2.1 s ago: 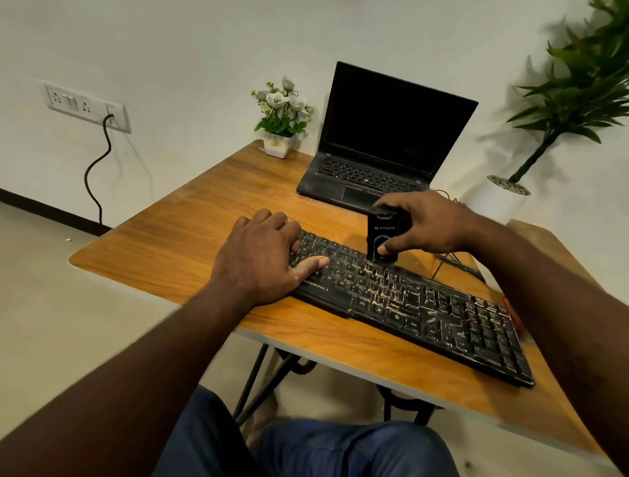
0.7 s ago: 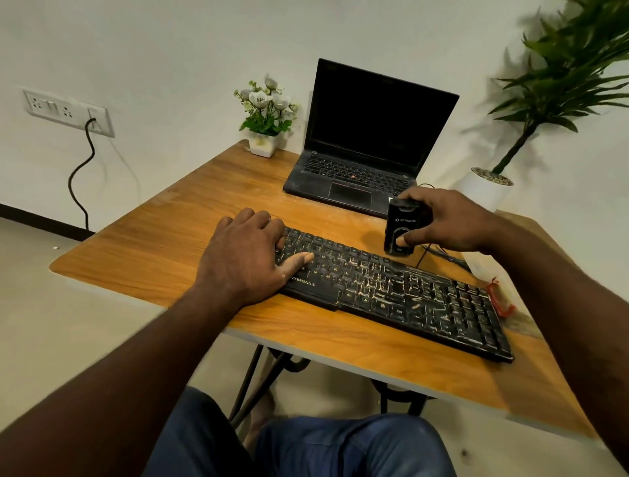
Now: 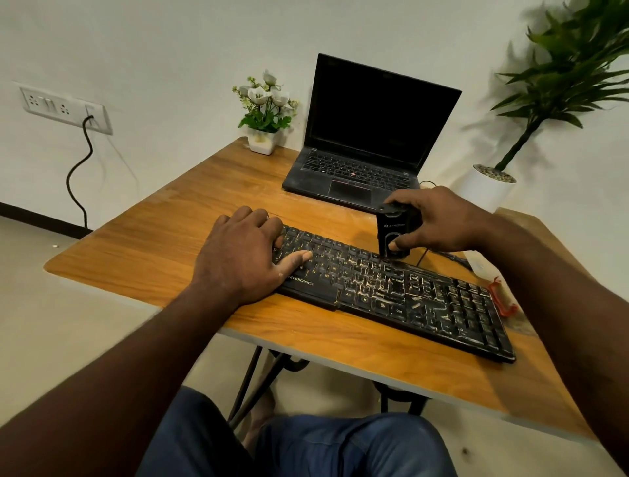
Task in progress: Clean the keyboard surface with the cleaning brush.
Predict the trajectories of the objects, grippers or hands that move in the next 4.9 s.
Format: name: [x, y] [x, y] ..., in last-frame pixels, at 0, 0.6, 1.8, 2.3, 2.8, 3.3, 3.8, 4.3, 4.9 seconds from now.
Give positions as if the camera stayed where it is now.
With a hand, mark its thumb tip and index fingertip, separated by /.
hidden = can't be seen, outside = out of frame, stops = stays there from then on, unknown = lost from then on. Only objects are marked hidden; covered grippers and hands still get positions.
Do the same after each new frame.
black cleaning brush: [396, 232] [389, 225] [409, 232] [414, 239] [402, 239] [375, 234] [342, 231] [379, 247] [390, 236]
black external keyboard: [364, 282] [364, 282] [363, 282] [364, 283] [363, 282] [363, 280] [351, 276] stops
left hand: [309, 248]/[277, 247] [308, 250]/[277, 246] [309, 249]/[276, 248] [309, 248]/[276, 247] [310, 248]/[277, 247] [309, 248]/[275, 246] [296, 242]/[275, 242] [286, 234]/[274, 235] [278, 237]/[272, 233]
right hand: [394, 246]/[385, 215] [386, 240]/[379, 203] [405, 249]/[408, 222] [408, 255]/[408, 224] [397, 253]/[399, 223] [371, 247]/[373, 213] [333, 244]/[346, 211] [371, 265]/[378, 226] [380, 253]/[388, 220]

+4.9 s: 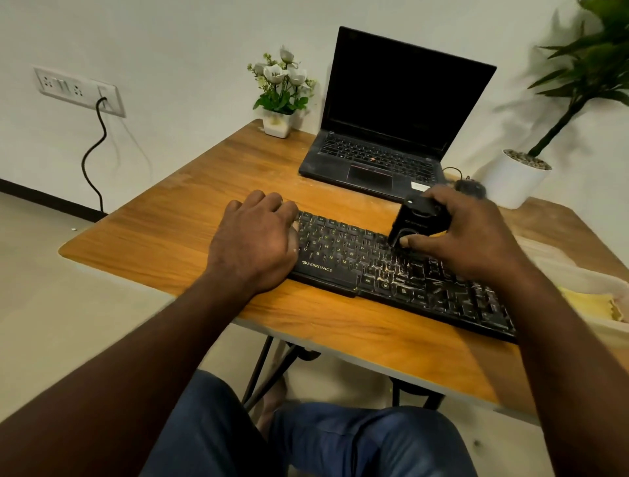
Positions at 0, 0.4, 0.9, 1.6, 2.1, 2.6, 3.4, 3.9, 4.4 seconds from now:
black cleaning brush: [415, 224] [368, 170] [363, 190] [336, 194] [335, 196] [364, 192] [362, 196] [365, 203] [379, 203]
black external keyboard: [368, 264] [367, 250] stops
right hand: [403, 242]/[413, 207] [367, 168]/[379, 140] [357, 191]/[376, 137] [333, 204]/[341, 163] [333, 207]/[338, 172] [360, 195]/[369, 167] [358, 203]/[367, 171] [360, 213]/[365, 186] [374, 210]/[380, 183]

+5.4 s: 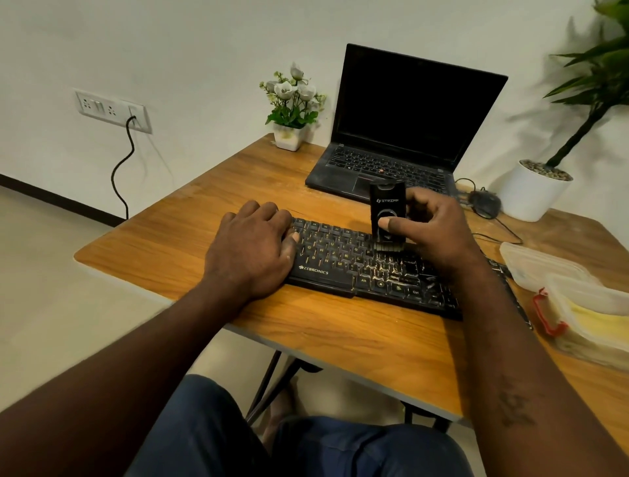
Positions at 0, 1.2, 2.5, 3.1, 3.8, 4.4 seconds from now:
black cleaning brush: [388, 215] [371, 217] [340, 219] [367, 221] [347, 219] [345, 217]
right hand: [382, 222]/[388, 199] [366, 225]/[372, 202] [339, 231]/[343, 204] [359, 231]/[369, 204] [340, 229]/[350, 201] [338, 231]/[346, 203]

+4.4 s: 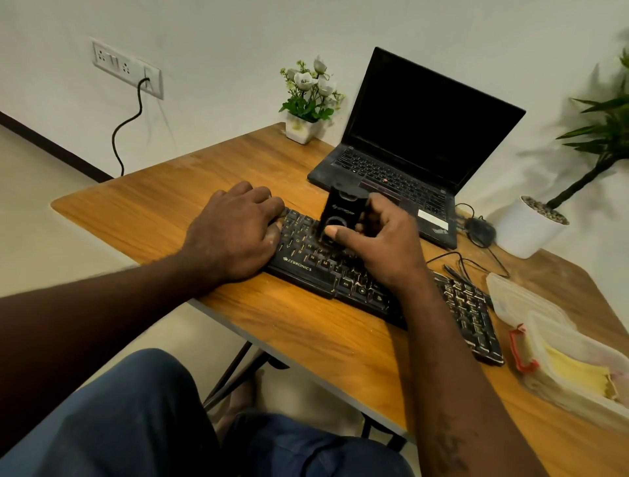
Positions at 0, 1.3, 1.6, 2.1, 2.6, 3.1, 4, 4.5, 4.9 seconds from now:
black cleaning brush: [341, 217] [343, 237] [337, 233] [365, 239] [375, 246] [368, 239] [387, 250] [383, 256] [402, 258]
left hand: [282, 221]/[279, 215] [282, 219]/[279, 215] [283, 220]/[279, 215] [282, 220]/[280, 214] [282, 220]/[279, 214] [311, 236]/[299, 232] [305, 233]/[298, 225] stops
right hand: [331, 229]/[344, 203] [334, 257]/[338, 231] [328, 254]/[335, 230] [355, 257]/[362, 231] [364, 266]/[371, 241] [359, 256]/[365, 225] [378, 269]/[384, 243] [373, 276]/[380, 247] [391, 274]/[396, 244]

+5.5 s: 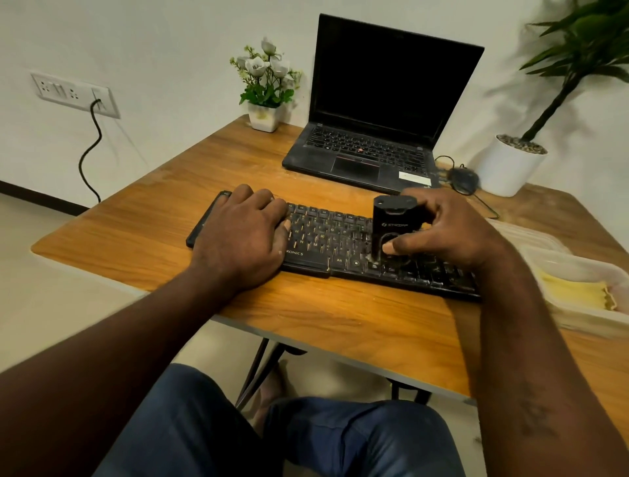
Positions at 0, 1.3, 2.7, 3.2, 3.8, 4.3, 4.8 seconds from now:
black cleaning brush: [394, 228] [333, 213] [311, 203] [321, 200] [316, 213] [340, 211] [380, 194]
black external keyboard: [342, 243] [340, 243] [338, 242] [338, 242] [345, 248] [351, 253] [354, 254]
left hand: [287, 220]/[280, 215] [285, 219]/[281, 213] [280, 217]/[276, 212] [272, 217]/[265, 208] [275, 193]/[270, 195] [324, 209]/[318, 208] [348, 214]/[337, 221]
right hand: [389, 248]/[386, 218] [334, 231]/[332, 201] [310, 219]/[314, 188] [320, 215]/[324, 183] [319, 225]/[317, 207] [337, 220]/[340, 207] [372, 211]/[379, 196]

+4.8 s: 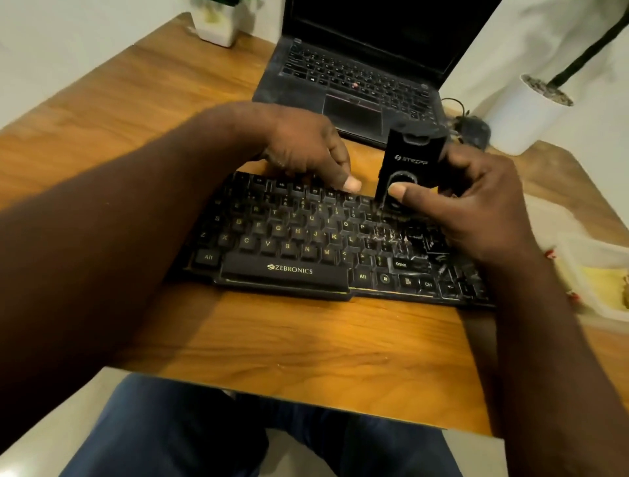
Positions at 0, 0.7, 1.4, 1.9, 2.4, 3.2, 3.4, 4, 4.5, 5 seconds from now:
black cleaning brush: [409, 167] [444, 219] [360, 210] [376, 213] [383, 211] [443, 201] [431, 203] [432, 200] [431, 198] [420, 206]
left hand: [357, 192]/[337, 198] [361, 187]/[335, 190] [345, 185]/[334, 189] [350, 186]/[334, 193] [351, 186]/[333, 194] [372, 197]/[348, 185] [401, 279]/[349, 217] [376, 309]/[339, 238] stops
right hand: [397, 193]/[404, 168] [425, 245]/[440, 218] [340, 237]/[349, 204] [358, 240]/[368, 206] [370, 236]/[375, 201] [433, 226]/[440, 183] [425, 226]/[433, 179] [426, 216]/[440, 169] [425, 216]/[437, 171] [414, 226]/[420, 184]

